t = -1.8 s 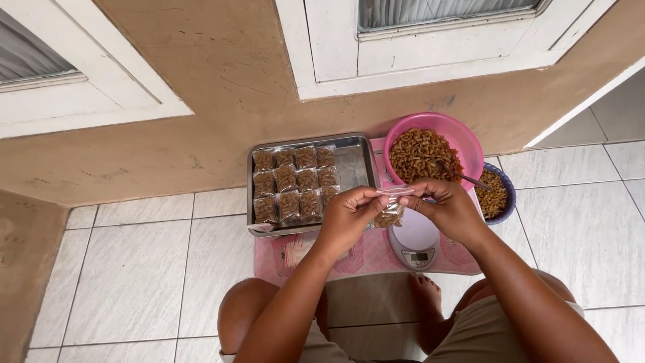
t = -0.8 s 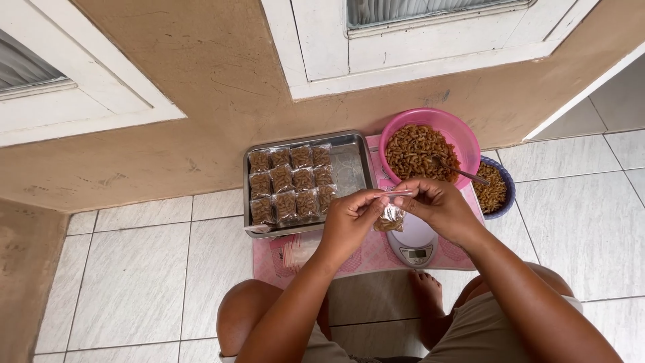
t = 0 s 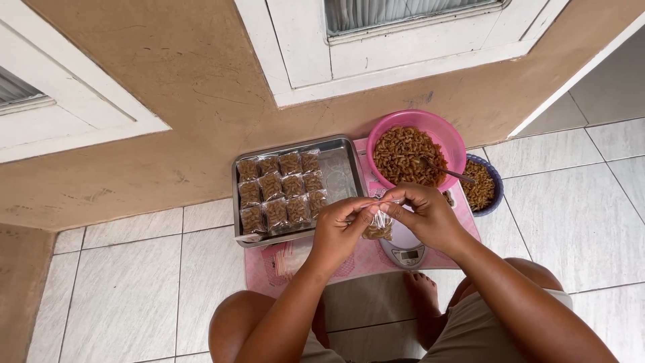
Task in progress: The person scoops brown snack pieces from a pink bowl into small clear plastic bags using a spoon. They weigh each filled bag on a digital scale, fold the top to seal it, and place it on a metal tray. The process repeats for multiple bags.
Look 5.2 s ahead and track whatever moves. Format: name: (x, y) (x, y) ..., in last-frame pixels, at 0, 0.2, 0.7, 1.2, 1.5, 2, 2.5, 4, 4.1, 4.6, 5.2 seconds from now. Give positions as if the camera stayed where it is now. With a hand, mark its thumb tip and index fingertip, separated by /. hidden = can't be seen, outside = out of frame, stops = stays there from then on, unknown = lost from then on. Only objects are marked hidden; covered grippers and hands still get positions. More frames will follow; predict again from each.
small clear bag filled with brown snacks: (379, 223) (379, 225) (379, 222) (378, 226) (380, 214) (376, 208) (376, 204) (379, 213) stops
left hand: (376, 206)/(380, 200) (376, 207)/(380, 202) (377, 208)/(380, 204) (370, 206)/(379, 203) (389, 232)/(384, 204) (387, 227)/(382, 205) (381, 221)/(383, 207) (376, 208)/(377, 213) (372, 209)/(372, 214) (364, 203)/(372, 203) (371, 206)/(375, 201)
right hand: (380, 207)/(377, 204) (381, 208)/(377, 206) (381, 208)/(378, 205) (383, 210)/(380, 204) (383, 203)/(380, 197) (382, 214)/(383, 180) (384, 217)/(382, 179) (388, 206)/(386, 187) (389, 201)/(386, 187) (395, 192)/(387, 187) (387, 202)/(385, 194)

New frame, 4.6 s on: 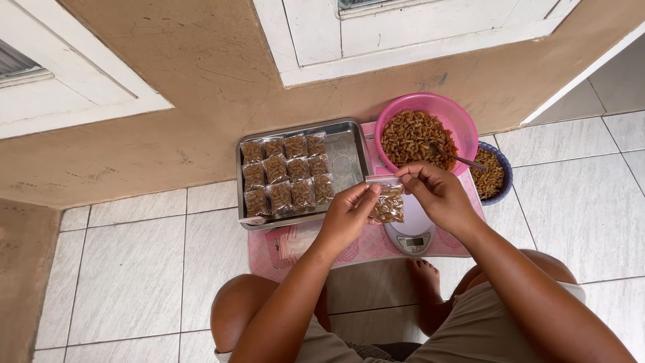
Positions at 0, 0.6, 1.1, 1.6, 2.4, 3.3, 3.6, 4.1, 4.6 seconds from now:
small clear bag filled with brown snacks: (387, 202) (388, 202) (385, 199) (383, 200) (376, 196) (332, 189) (331, 193) (329, 195) (325, 197)
left hand: (372, 188)/(380, 189) (380, 191)/(384, 187) (373, 188)/(378, 187) (366, 184)/(376, 188) (357, 177)/(370, 184) (281, 163)/(285, 152) (274, 163)/(277, 149) (285, 168)/(285, 157) (302, 188)/(303, 179)
right hand: (405, 177)/(397, 172) (396, 188)/(395, 179) (397, 181)/(393, 177) (394, 187)/(390, 171) (391, 190)/(386, 179) (335, 188)/(334, 179) (334, 191)/(332, 183) (335, 195)/(333, 187) (332, 197)/(334, 192)

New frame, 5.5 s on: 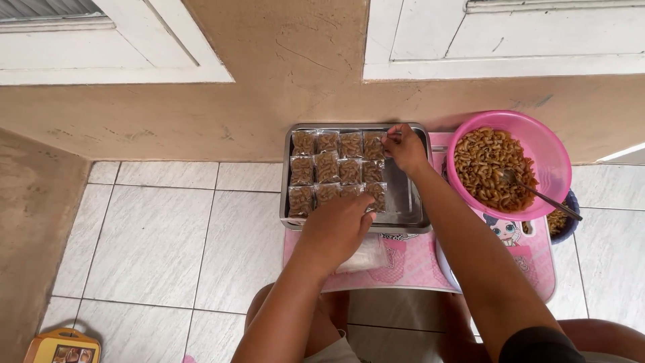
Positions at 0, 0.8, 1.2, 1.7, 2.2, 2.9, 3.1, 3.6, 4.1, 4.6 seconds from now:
small clear plastic bag, nearly empty: hidden hidden hidden hidden hidden hidden hidden (436, 240) (465, 250) (467, 250)
left hand: (369, 215)/(372, 202) (366, 213)/(368, 200) (365, 212)/(365, 196) (357, 226)/(360, 210) (320, 244)/(331, 247) (335, 237)/(339, 241) (376, 248)/(379, 250) (443, 275)/(442, 229) (490, 305)/(481, 224) (490, 289)/(490, 223)
right hand: (384, 139)/(388, 134) (377, 142)/(377, 138) (374, 145)/(374, 140) (404, 159)/(399, 151) (494, 238)/(489, 216) (492, 252)/(487, 230) (466, 264)/(458, 236) (477, 250)/(465, 245) (479, 253)/(472, 251) (483, 252)/(475, 250)

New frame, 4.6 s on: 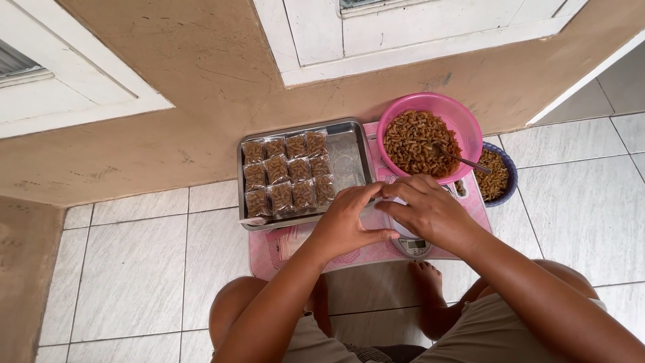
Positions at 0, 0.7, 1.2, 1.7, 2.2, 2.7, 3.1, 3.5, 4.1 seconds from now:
small clear plastic bag, nearly empty: (375, 210) (373, 201) (377, 195) (378, 195) (349, 175) (353, 177) (357, 180) (359, 181) (361, 184)
metal spoon: (462, 159) (462, 159) (462, 159) (462, 159) (463, 161) (461, 145) (456, 147) (455, 138) (411, 160)
left hand: (397, 238)/(388, 184) (385, 220)/(379, 173) (389, 224)/(377, 170) (387, 212)/(382, 184) (359, 186)/(347, 161) (363, 190)/(352, 167) (370, 192)/(358, 166) (371, 196)/(359, 171) (380, 195)/(368, 170)
right hand: (388, 209)/(382, 208) (396, 207)/(380, 208) (404, 205)/(387, 203) (406, 200)/(387, 198) (473, 173)/(488, 159) (482, 142)/(479, 143) (489, 143)/(482, 145) (496, 127)/(483, 133) (451, 146)/(437, 150)

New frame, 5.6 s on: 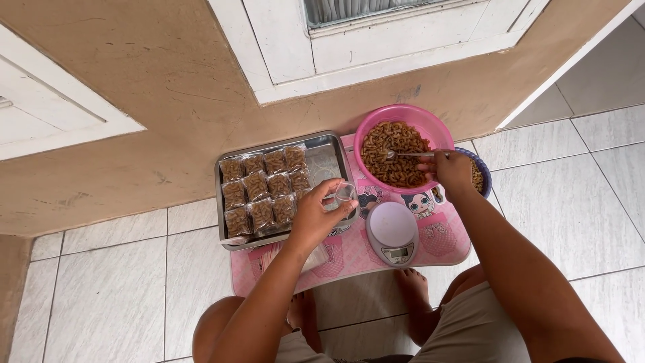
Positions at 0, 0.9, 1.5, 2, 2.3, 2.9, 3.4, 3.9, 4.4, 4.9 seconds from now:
metal spoon: (413, 154) (401, 146) (380, 171) (419, 146) (410, 149) (407, 149) (405, 149) (400, 146) (383, 167) (407, 139)
right hand: (437, 151)/(431, 154) (438, 137)/(425, 141) (410, 164)/(400, 164) (444, 141)/(436, 144) (431, 145)/(425, 148) (433, 146)/(429, 148) (432, 145)/(428, 147) (439, 133)/(425, 139) (417, 152)/(404, 158) (443, 132)/(428, 134)

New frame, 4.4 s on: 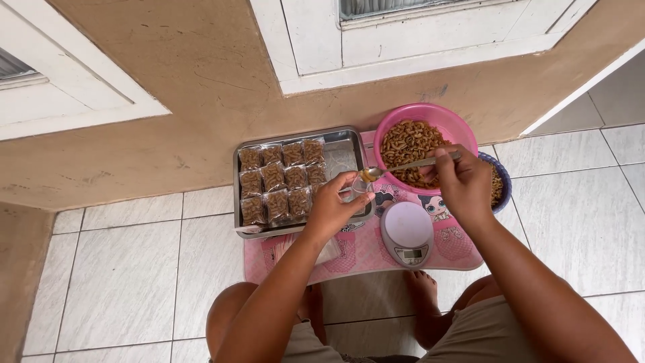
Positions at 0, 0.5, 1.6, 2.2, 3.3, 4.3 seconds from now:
metal spoon: (407, 165) (433, 139) (432, 153) (434, 151) (427, 143) (439, 140)
right hand: (443, 152)/(429, 158) (471, 134)/(455, 135) (464, 146)/(453, 151) (464, 144)/(453, 149) (465, 134)/(452, 138) (471, 133)/(459, 136)

